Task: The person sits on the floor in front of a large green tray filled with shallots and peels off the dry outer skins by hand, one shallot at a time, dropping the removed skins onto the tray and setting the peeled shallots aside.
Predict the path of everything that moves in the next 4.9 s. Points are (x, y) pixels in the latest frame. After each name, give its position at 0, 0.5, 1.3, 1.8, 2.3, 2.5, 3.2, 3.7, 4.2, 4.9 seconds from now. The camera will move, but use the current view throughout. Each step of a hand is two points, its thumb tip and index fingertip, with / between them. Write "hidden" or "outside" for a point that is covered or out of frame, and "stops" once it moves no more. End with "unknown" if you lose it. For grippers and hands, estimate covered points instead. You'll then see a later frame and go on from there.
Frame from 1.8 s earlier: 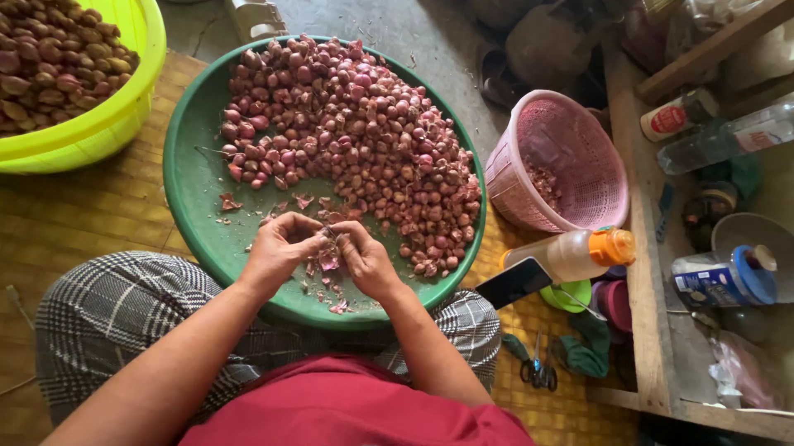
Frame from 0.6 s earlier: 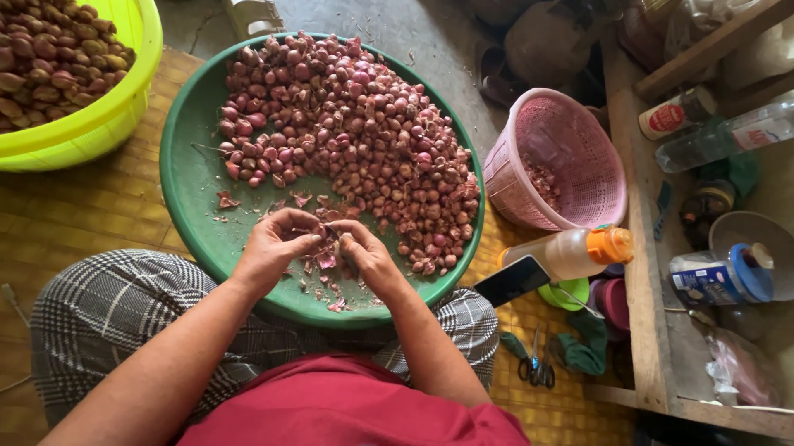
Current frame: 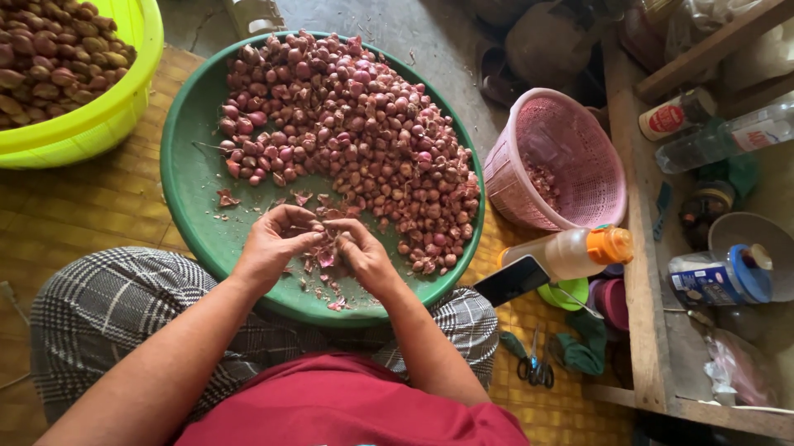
small knife: (337, 243) (341, 240) (347, 236) (335, 237) (333, 236) (334, 235) (335, 238) (338, 243) (353, 250) (346, 249)
left hand: (315, 234)/(312, 219) (309, 233)/(311, 223) (322, 226)/(321, 230) (318, 222)/(319, 217) (321, 225)/(323, 226) (323, 229)/(324, 228) (322, 226)/(323, 225) (321, 230)/(317, 228) (212, 120)/(157, 75) (285, 179)/(289, 174)

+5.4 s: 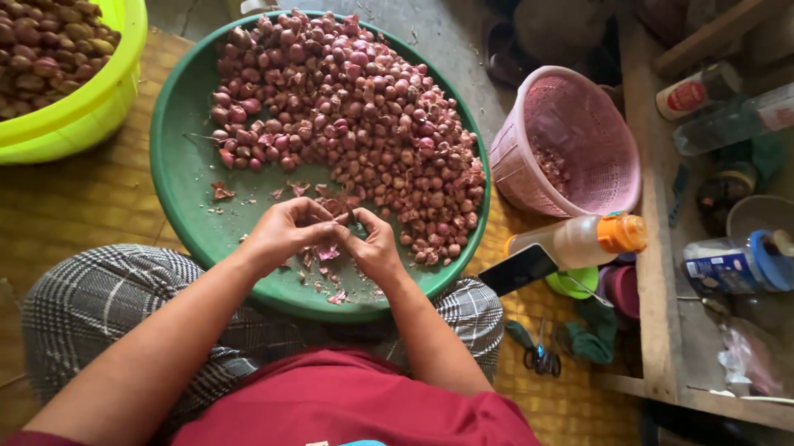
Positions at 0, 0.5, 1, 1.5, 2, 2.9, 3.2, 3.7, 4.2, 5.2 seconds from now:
small knife: (356, 225) (348, 230) (341, 232) (340, 232) (338, 233) (355, 240) (351, 241) (354, 243) (357, 245) (339, 226)
shallot: (335, 223) (325, 219) (323, 219) (321, 219) (325, 221) (297, 195) hidden hidden hidden hidden
left hand: (331, 225)/(331, 221) (321, 216)/(327, 210) (319, 216)/(324, 213) (318, 220)/(322, 213) (321, 222)/(324, 219) (290, 185)/(293, 177) (259, 154)/(255, 146) (185, 93)/(164, 79) (247, 155)/(252, 147) (326, 220)/(327, 215)
right hand: (336, 228)/(337, 224) (348, 227)/(342, 209) (340, 230)/(331, 218) (339, 234)/(331, 215) (338, 229)/(328, 216) (355, 223)/(345, 208) (349, 223)/(337, 211) (352, 226)/(340, 217) (354, 229)/(343, 221) (343, 228)/(336, 214)

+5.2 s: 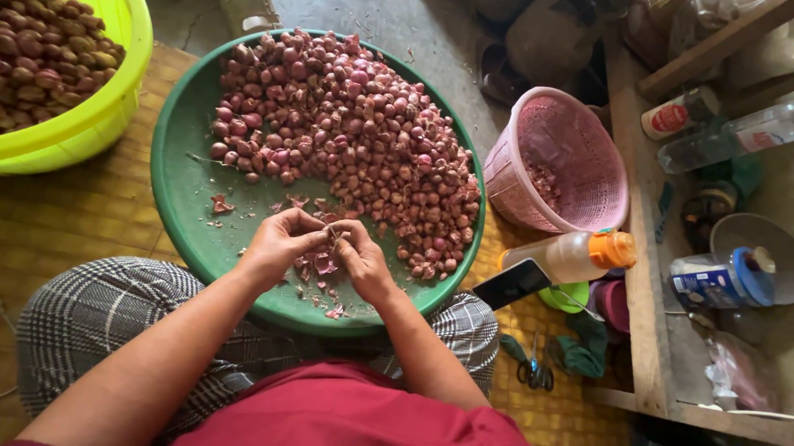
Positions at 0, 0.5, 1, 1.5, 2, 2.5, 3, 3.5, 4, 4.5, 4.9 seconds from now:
small knife: (335, 239) (341, 247) (357, 234) (360, 238) (354, 233) (358, 236) (350, 236) (345, 232) (342, 252) (336, 249) (335, 245)
shallot: hidden hidden hidden hidden hidden hidden hidden (325, 223) (324, 233) (324, 233) (328, 239)
left hand: (323, 233)/(324, 228) (327, 240)/(327, 237) (331, 248)/(331, 236) (256, 172)/(253, 159) (292, 188)/(293, 201) (233, 138)/(235, 136) (239, 165)/(243, 161) (322, 226)/(325, 225) (311, 228)/(317, 219) (309, 229)/(314, 221) (318, 233)/(322, 231)
right hand: (339, 242)/(332, 227) (343, 238)/(337, 235) (342, 236)/(343, 238) (342, 241)/(343, 237) (335, 238)/(337, 232) (340, 238)/(342, 234) (331, 241)/(332, 234) (321, 240)/(326, 223) (347, 245)/(336, 220) (339, 247)/(327, 224) (340, 253)/(335, 236)

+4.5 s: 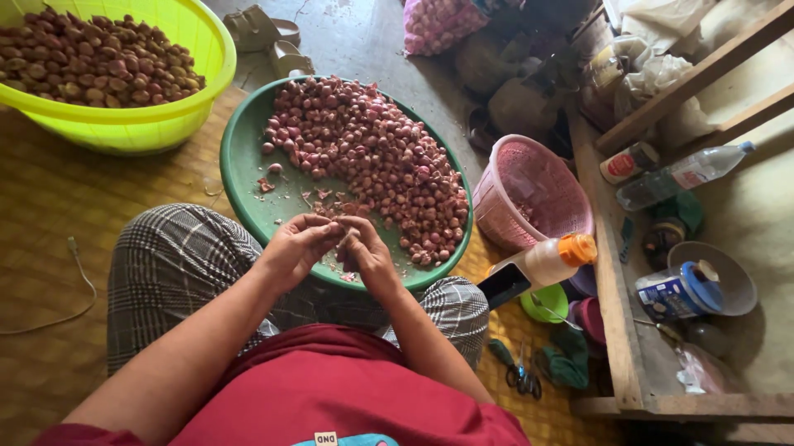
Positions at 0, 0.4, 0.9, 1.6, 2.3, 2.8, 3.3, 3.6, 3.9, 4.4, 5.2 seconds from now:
small knife: (347, 243) (345, 241) (369, 254) (375, 257) (361, 260) (359, 263) (370, 272) stops
shallot: (339, 228) (341, 235) (361, 240) (362, 248) (351, 252) (347, 246) hidden hidden hidden hidden hidden
left hand: (326, 222)/(331, 217) (333, 228)/(336, 228) (358, 235)/(358, 236) (358, 252)/(361, 241) (348, 253)/(347, 243) (345, 246)/(340, 238) (285, 182)/(284, 172) (300, 196)/(293, 193) (247, 121)/(233, 126) (288, 156)/(288, 152) (367, 187)/(386, 157)
right hand: (350, 239)/(341, 221) (350, 247)/(346, 234) (373, 248)/(370, 242) (383, 256)/(372, 243) (366, 261)/(357, 248) (366, 261)/(358, 246) (371, 261)/(363, 251) (365, 261)/(357, 255) (369, 263)/(360, 257) (375, 264)/(365, 257) (368, 267)/(360, 262)

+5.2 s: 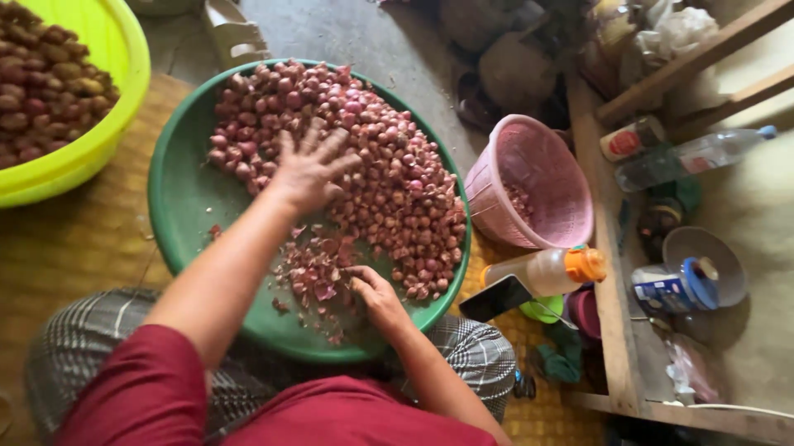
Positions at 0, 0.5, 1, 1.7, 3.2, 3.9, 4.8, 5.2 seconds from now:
small knife: (352, 291) hidden hidden (414, 304) (357, 282) (337, 299) (340, 304) (345, 304)
shallot: hidden hidden hidden hidden (334, 287) (328, 289) (329, 295) (340, 302)
left hand: (344, 191)/(364, 154) (308, 181)/(308, 161) (257, 248)/(253, 219) (221, 308)/(204, 281) (322, 293)/(324, 286) (319, 289)/(321, 283) (323, 304)/(321, 297) (333, 315)/(332, 306)
right hand: (354, 281)/(344, 274) (371, 169)/(378, 142) (286, 203)/(278, 170) (410, 306)/(409, 284) (333, 290)/(333, 287) (339, 306)/(334, 286) (346, 301)/(336, 297) (350, 293)/(343, 293)

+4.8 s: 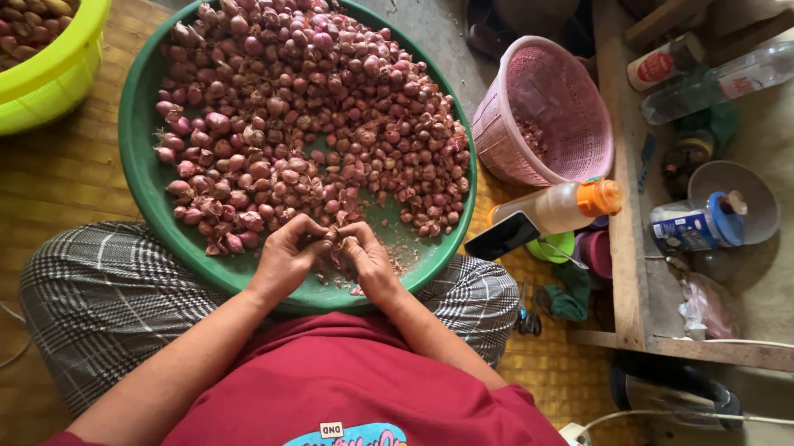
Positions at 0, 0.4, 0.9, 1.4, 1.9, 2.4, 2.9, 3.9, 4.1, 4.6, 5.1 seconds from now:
small knife: (342, 243) (348, 243) (338, 243) (343, 247) (344, 237) (357, 247) (357, 249) (368, 245) (366, 247) (354, 239) (335, 250)
left hand: (326, 243)/(324, 236) (336, 253)/(334, 244) (317, 231)/(319, 227) (318, 233)/(317, 224) (320, 237)/(322, 226) (321, 235)/(327, 224) (321, 236)/(331, 226) (252, 175)/(254, 169) (290, 242)/(293, 239) (330, 260)/(326, 242) (320, 247)/(317, 240)
right hand: (348, 240)/(338, 236) (353, 232)/(346, 232) (343, 244)/(333, 233) (348, 243)/(334, 228) (351, 238)/(339, 227) (358, 238)/(350, 221) (360, 240)/(348, 227) (372, 230)/(361, 214) (370, 234)/(358, 220) (335, 244)/(333, 243) (336, 254)/(330, 240)

